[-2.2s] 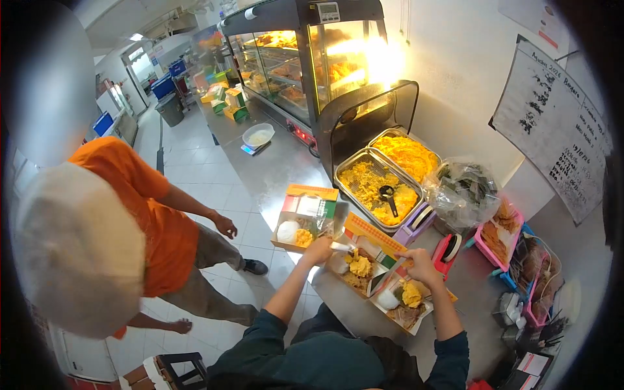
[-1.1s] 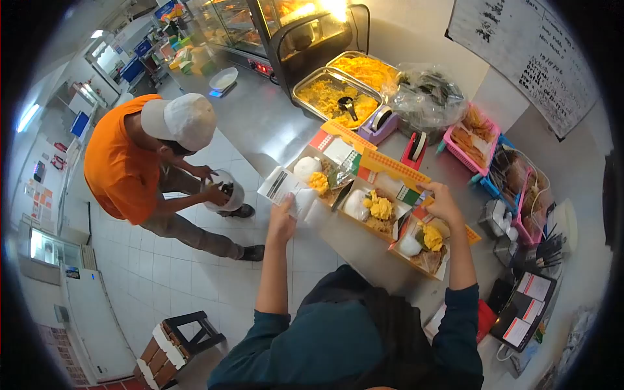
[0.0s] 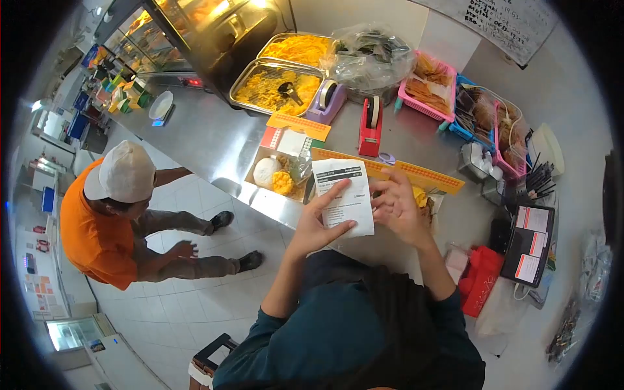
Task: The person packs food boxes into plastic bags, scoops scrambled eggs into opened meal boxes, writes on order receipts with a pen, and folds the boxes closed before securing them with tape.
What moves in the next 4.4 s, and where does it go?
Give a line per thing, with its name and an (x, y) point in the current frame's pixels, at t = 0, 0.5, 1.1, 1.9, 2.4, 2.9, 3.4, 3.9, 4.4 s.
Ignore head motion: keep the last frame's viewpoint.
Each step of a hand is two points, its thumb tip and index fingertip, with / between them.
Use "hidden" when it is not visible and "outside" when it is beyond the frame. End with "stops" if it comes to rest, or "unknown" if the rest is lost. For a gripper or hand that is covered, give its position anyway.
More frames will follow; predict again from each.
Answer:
white paper order receipt: (343, 197) (362, 202) (390, 202) (439, 236) (460, 215) (459, 192) (471, 204) (482, 167) (441, 209)
left hand: (353, 226)/(346, 182) (360, 230)/(366, 188) (385, 236)/(397, 187) (306, 192)/(298, 189) (341, 178)/(335, 164) (444, 220)/(459, 172) (457, 243)/(476, 194) (416, 153)/(415, 138) (385, 165)/(387, 164)
right hand: (374, 212)/(379, 182) (387, 212)/(389, 204) (395, 251)/(405, 209) (439, 230)/(442, 224) (454, 230)/(466, 202) (450, 229)/(469, 178) (466, 240)/(476, 188) (480, 189)/(481, 161) (440, 215)/(438, 197)

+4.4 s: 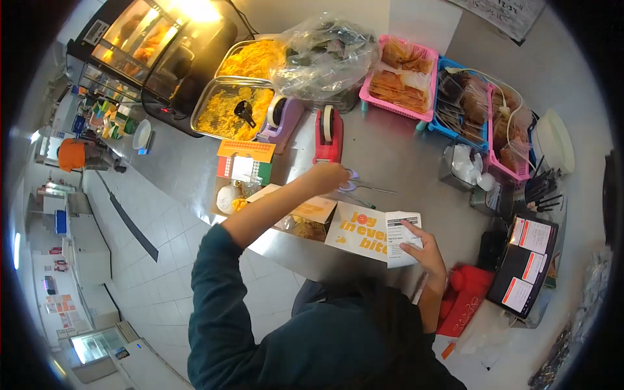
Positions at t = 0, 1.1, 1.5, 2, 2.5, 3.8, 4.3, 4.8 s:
white paper order receipt: (404, 239) (294, 302) (248, 358) (219, 360) (313, 280) (310, 260) stops
green pen: (357, 199) outside (243, 366) (207, 362) (254, 320) (299, 272) (265, 288) (297, 279)
left hand: (338, 189)/(342, 187) (161, 382)/(148, 360) (237, 358)/(238, 357) (206, 353)/(203, 355) (245, 316)/(254, 302) (303, 271)/(296, 260) (263, 271)/(269, 258) (300, 268)/(298, 260)
right hand: (401, 247)/(401, 223) (307, 316)/(283, 289) (258, 363)/(243, 357) (233, 365)/(223, 358) (317, 286)/(318, 272) (311, 273)/(313, 250) (312, 272)/(316, 247) (314, 273)/(316, 254)

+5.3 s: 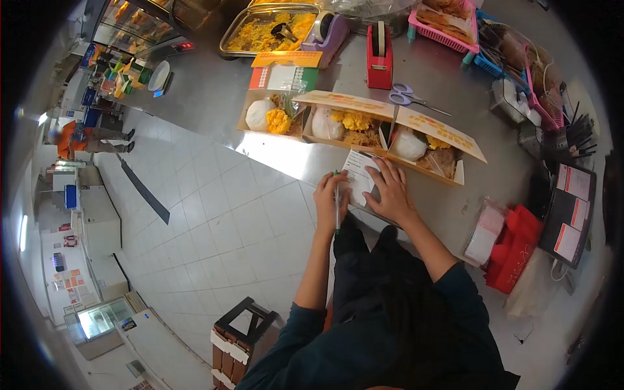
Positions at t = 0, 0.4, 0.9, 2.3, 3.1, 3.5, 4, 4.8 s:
green pen: (337, 202) (345, 204) (345, 205) (319, 179) (331, 188) (346, 197) (334, 190) (331, 196)
left hand: (346, 189)/(343, 178) (357, 192)/(350, 178) (356, 190)/(349, 178) (333, 161)/(330, 162) (342, 171)/(341, 174) (354, 177)/(352, 177) (343, 173)/(341, 175) (342, 175)/(339, 178)

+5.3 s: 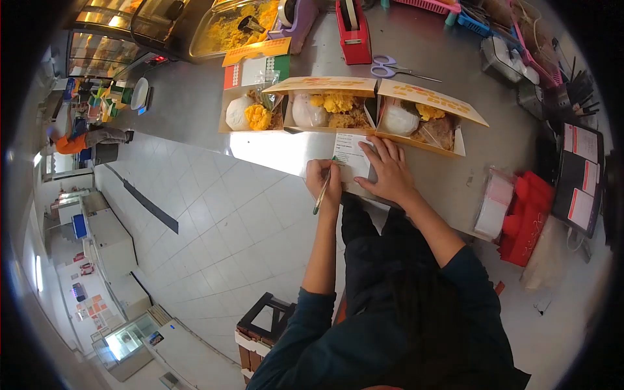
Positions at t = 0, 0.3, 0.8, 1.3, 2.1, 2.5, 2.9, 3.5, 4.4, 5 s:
green pen: (325, 185) (329, 186) (332, 187) (329, 190) (321, 200) (321, 167) (305, 173) stops
white and yellow meal box: (424, 119) (424, 119) (424, 119) (424, 119) (424, 119) (424, 119) (429, 111) (444, 94) (451, 120) (450, 117)
left hand: (333, 164)/(331, 166) (335, 163)/(332, 166) (341, 165)/(337, 166) (339, 167)/(336, 171) (336, 172)/(332, 175) (315, 161)/(309, 146) (421, 90)/(419, 43) (435, 48)/(416, 1) (411, 133)/(419, 111) (416, 140)/(415, 123)

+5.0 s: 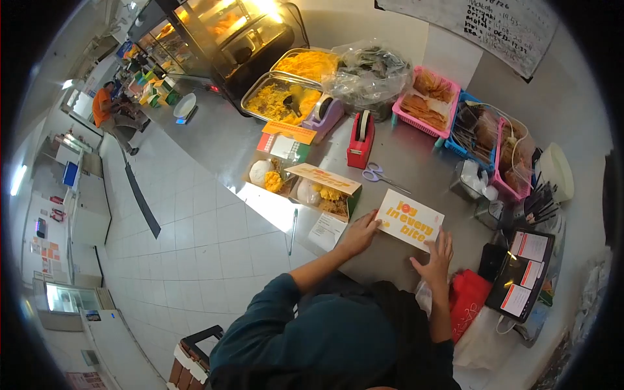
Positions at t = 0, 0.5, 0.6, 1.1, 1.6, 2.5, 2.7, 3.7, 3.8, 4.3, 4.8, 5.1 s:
white and yellow meal box: (409, 220) (406, 216) (406, 218) (402, 214) (403, 215) (415, 206) (416, 213) (398, 211) stops
white and yellow meal box: (324, 190) (324, 190) (324, 190) (324, 190) (324, 190) (324, 190) (324, 190) (348, 194) (346, 198) (347, 199) (348, 197) (370, 194)
left hand: (375, 232)/(378, 220) (343, 194)/(337, 191) (342, 203)/(336, 195) (361, 152)/(358, 147) (360, 156)/(358, 160) (396, 215)/(390, 188) (365, 230)/(362, 211) (308, 185)/(306, 166) (309, 196)/(310, 180) (294, 217)/(300, 206) (320, 195)/(318, 178) (325, 167)/(334, 158)
right hand: (416, 260)/(428, 235) (412, 246)/(428, 206) (416, 250)/(432, 210) (410, 241)/(435, 215) (414, 240)/(432, 213) (425, 225)/(442, 205) (423, 248)/(444, 219) (379, 210)/(381, 187) (376, 220)/(371, 202) (351, 221)/(371, 193) (353, 208)/(376, 195) (385, 214)/(405, 194)

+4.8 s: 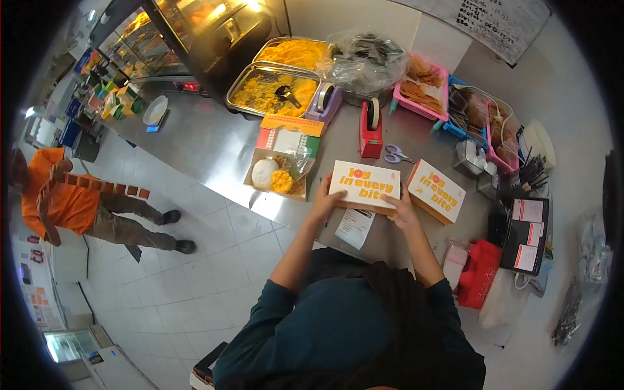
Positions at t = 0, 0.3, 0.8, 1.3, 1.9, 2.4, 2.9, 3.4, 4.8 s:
white and yellow meal box: (365, 187) (394, 182) (455, 201) (445, 187) (445, 188) (450, 206) (440, 196) (442, 199) (445, 189)
red tape dispenser: (371, 129) (371, 129) (376, 129) (381, 131) (384, 133) (386, 135) (380, 133) (380, 134) (404, 136)
left hand: (344, 189)/(337, 171) (356, 159)/(356, 149) (372, 151)/(371, 152) (366, 151)/(365, 152) (371, 154)/(372, 154) (367, 146)/(365, 156) (357, 148)/(357, 148) (365, 142)/(358, 147) (419, 188)/(419, 188)
right hand: (382, 198)/(396, 182) (424, 200)/(433, 178) (482, 228)/(475, 217) (477, 212)/(467, 204) (479, 211)/(468, 204) (481, 228)/(472, 219) (474, 217)/(462, 210) (471, 217)/(461, 212) (478, 212)/(467, 202)

